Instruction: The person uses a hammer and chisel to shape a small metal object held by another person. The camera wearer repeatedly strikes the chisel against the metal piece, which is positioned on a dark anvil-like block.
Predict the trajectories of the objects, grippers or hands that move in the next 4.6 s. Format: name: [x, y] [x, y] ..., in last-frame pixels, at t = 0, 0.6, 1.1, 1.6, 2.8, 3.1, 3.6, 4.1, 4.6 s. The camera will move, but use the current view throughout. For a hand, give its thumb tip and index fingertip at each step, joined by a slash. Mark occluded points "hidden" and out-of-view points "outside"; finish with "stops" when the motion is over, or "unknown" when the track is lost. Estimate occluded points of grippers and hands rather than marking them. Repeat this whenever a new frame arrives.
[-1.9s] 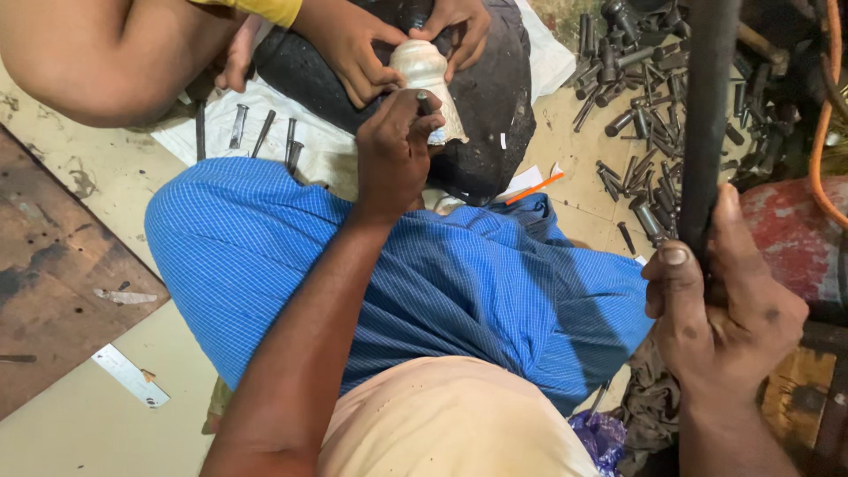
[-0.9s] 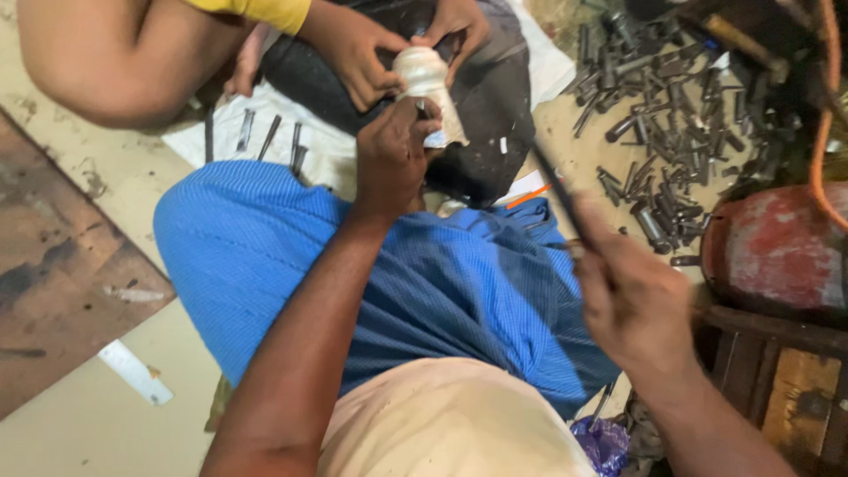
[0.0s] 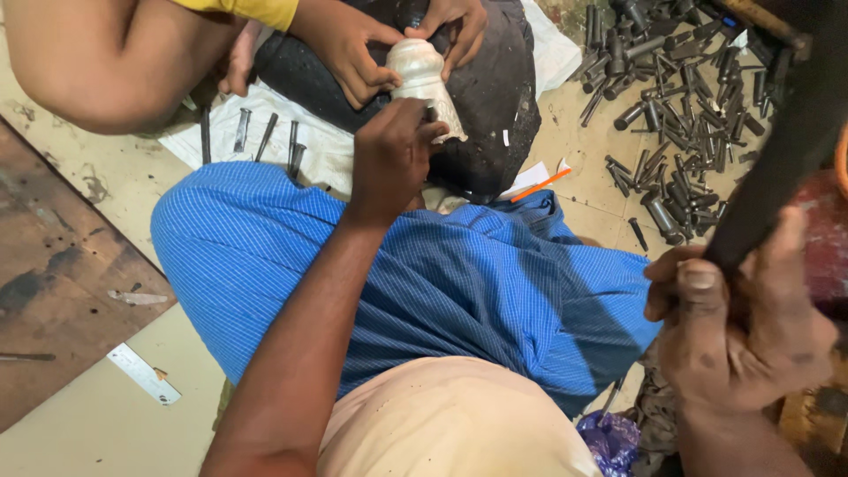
dark-handled hammer: [784, 152] [544, 245] [552, 223] [580, 203] [623, 180] [590, 225] [576, 210] [705, 176] [621, 184]
thin steel chisel: [429, 115] [401, 143] [412, 147] [418, 138] [381, 125] [397, 89] [465, 106] [456, 112] [476, 113]
left hand: [444, 121]/[424, 122] [430, 142]/[430, 136] [436, 143]/[442, 141] [444, 143]/[432, 143] [414, 119]/[405, 118] [437, 96]/[431, 92] [469, 120]/[469, 111] [459, 128]/[447, 122] [488, 129]/[476, 124]
right hand: [718, 265]/[785, 220] [562, 293]/[555, 262] [572, 286]/[567, 248] [600, 285]/[602, 235] [642, 283]/[665, 247] [599, 309]/[612, 271] [585, 290]/[602, 249] [685, 266]/[709, 230] [617, 274]/[642, 237]

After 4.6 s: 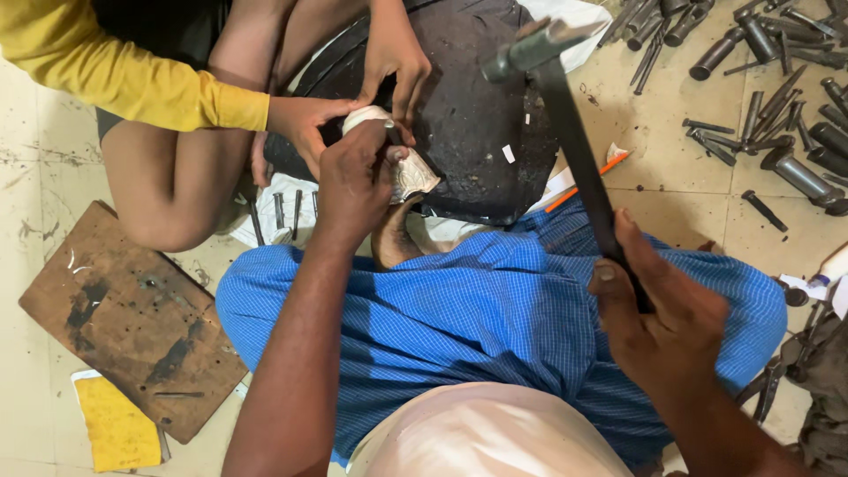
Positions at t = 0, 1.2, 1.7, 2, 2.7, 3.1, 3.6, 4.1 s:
dark-handled hammer: [578, 152] [603, 141] [508, 174] [624, 142] [644, 143] [552, 190] [418, 123] [472, 175]
thin steel chisel: [391, 133] [405, 128] [405, 128] [407, 127] [423, 136] [308, 184] [340, 202] [308, 177]
left hand: [409, 142]/[397, 142] [412, 146]/[402, 122] [413, 146]/[404, 124] [405, 146]/[407, 130] [413, 159]/[414, 146] [328, 175]/[327, 174] [357, 197]/[354, 197] [340, 175]/[340, 170]
right hand: [601, 266]/[620, 215] [621, 257]/[646, 203] [556, 260]/[556, 213] [626, 265]/[652, 215] [601, 271]/[628, 227] [555, 270]/[569, 237] [423, 201]/[434, 188] [484, 245]/[487, 215]

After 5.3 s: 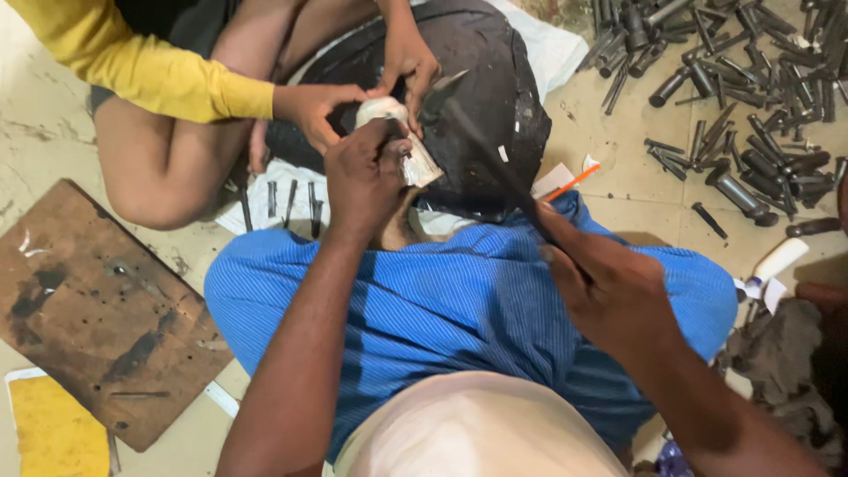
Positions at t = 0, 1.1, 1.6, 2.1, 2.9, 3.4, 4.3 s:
dark-handled hammer: [501, 170] hidden [586, 162] [625, 150] [623, 170] [550, 186] [516, 216]
thin steel chisel: [399, 131] [422, 135] [409, 135] [420, 137] [420, 144] [411, 135] [418, 142]
left hand: [408, 132]/[402, 127] [413, 153]/[420, 139] [417, 146]/[414, 137] [420, 153]/[415, 144] [412, 161]/[424, 145] [416, 152]/[414, 141] [422, 148]/[419, 138]
right hand: [549, 253]/[552, 204] [603, 263]/[629, 217] [600, 273]/[621, 224] [594, 254]/[625, 212] [629, 286]/[657, 242] [566, 282]/[584, 240] [546, 280]/[558, 235]

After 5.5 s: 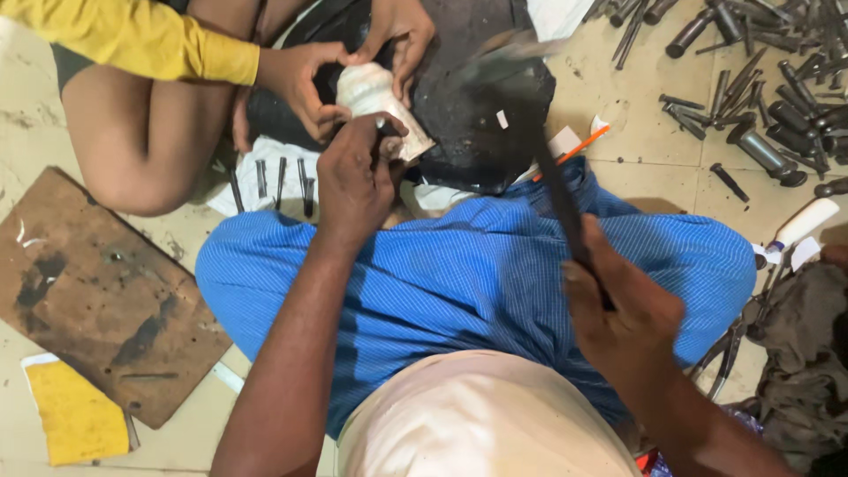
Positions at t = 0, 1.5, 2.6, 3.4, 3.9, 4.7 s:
dark-handled hammer: [550, 172] [521, 223] [516, 238] [512, 235] [516, 243] [512, 244]
thin steel chisel: [382, 133] [287, 170] hidden hidden [337, 204] [337, 204]
silver cup-shaped metal piece: [380, 111] [380, 111] [378, 124] [397, 116] [403, 129] [412, 114]
left hand: [395, 144]/[396, 134] [301, 175]/[295, 172] [399, 172]/[357, 147] [423, 154]/[374, 129] [351, 142]/[410, 77] [382, 142]/[380, 73]
right hand: [570, 265]/[590, 220] [536, 279]/[538, 243] [522, 283]/[522, 246] [521, 283]/[513, 243] [520, 285]/[516, 247] [528, 288]/[514, 251]

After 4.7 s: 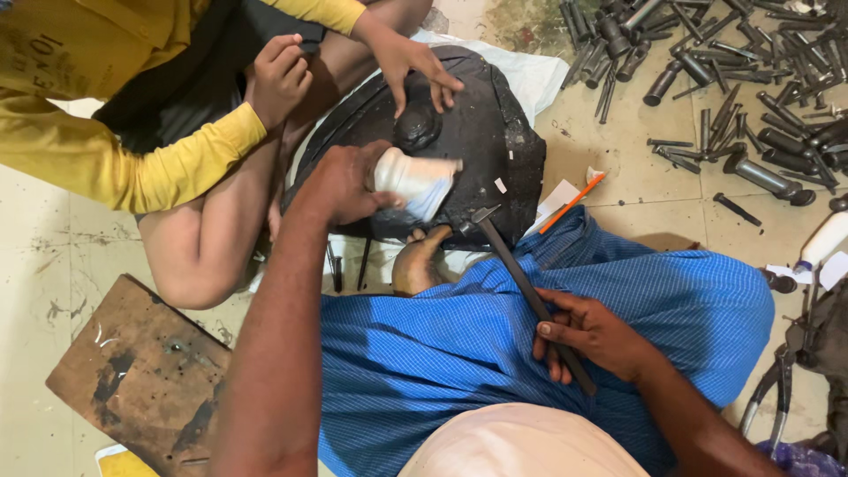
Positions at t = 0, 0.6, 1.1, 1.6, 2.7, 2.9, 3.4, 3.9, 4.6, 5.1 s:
dark-handled hammer: [523, 285] [524, 285] [524, 281] [529, 283] [529, 281] [531, 280] [535, 280] [533, 271] [529, 276] [575, 251]
short thick steel chisel: [338, 273] [338, 273] [338, 273] [338, 273] [338, 273] [338, 273] [338, 273] [338, 273] [350, 242] [359, 217]
silver cup-shaped metal piece: [416, 182] [425, 189] [418, 186] [392, 178] [378, 192] [383, 198] [400, 193] [390, 195] stops
left hand: [394, 208]/[387, 152] [428, 228]/[391, 159] [419, 212]/[400, 181] [366, 171]/[367, 161] [397, 205]/[372, 201] [413, 213]/[373, 187] [425, 222]/[379, 180] [270, 256]/[255, 250] [326, 247]/[326, 251] [378, 214]/[360, 191]
right hand: [543, 326]/[527, 291] [542, 321]/[528, 289] [542, 319]/[529, 289] [542, 316]/[529, 288] [543, 315]/[535, 284] [543, 313]/[535, 284] [544, 316]/[540, 285] [538, 310]/[541, 284] [538, 318]/[536, 285] [588, 284]/[581, 267]

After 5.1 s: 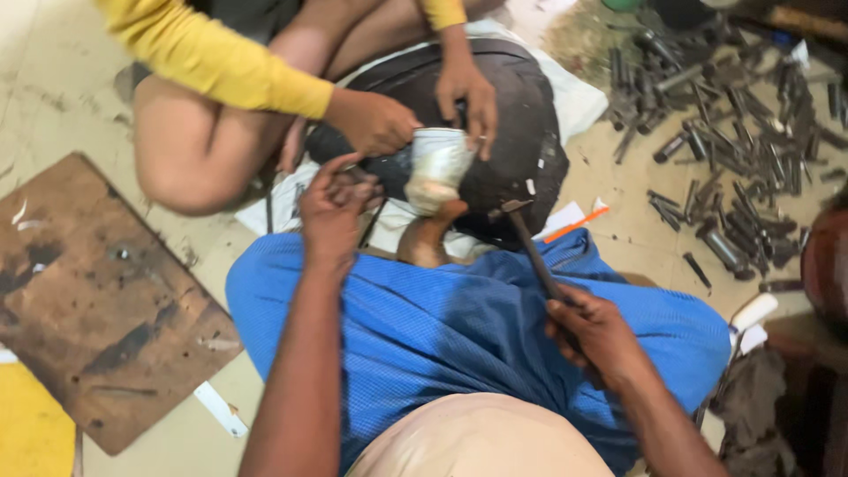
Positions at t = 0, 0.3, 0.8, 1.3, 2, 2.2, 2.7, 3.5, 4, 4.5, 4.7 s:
dark-handled hammer: [543, 276] [572, 213] [507, 144] [439, 143] [432, 127] [465, 158] [480, 173] [493, 186] [497, 207] [574, 185] [541, 205]
short thick steel chisel: [352, 186] [378, 161] [411, 158] [407, 155] [408, 159] [412, 160] [417, 161] [424, 167] [426, 166] [434, 159] [436, 163]
left hand: [369, 189]/[358, 159] [390, 168]/[385, 154] [415, 166]/[417, 158] [411, 166]/[413, 156] [411, 167]/[412, 153] [408, 162]/[411, 150] [412, 166]/[410, 148] [418, 165]/[412, 151] [421, 181]/[416, 154] [430, 188]/[418, 158] [431, 187]/[419, 155]
right hand: [552, 306]/[542, 291] [596, 283]/[596, 243] [561, 226]/[551, 156] [520, 221]/[488, 178] [497, 203]/[457, 183] [536, 227]/[506, 177] [540, 236]/[517, 203] [556, 261]/[531, 220] [548, 278]/[529, 238] [567, 254]/[578, 218] [555, 262]/[556, 236]

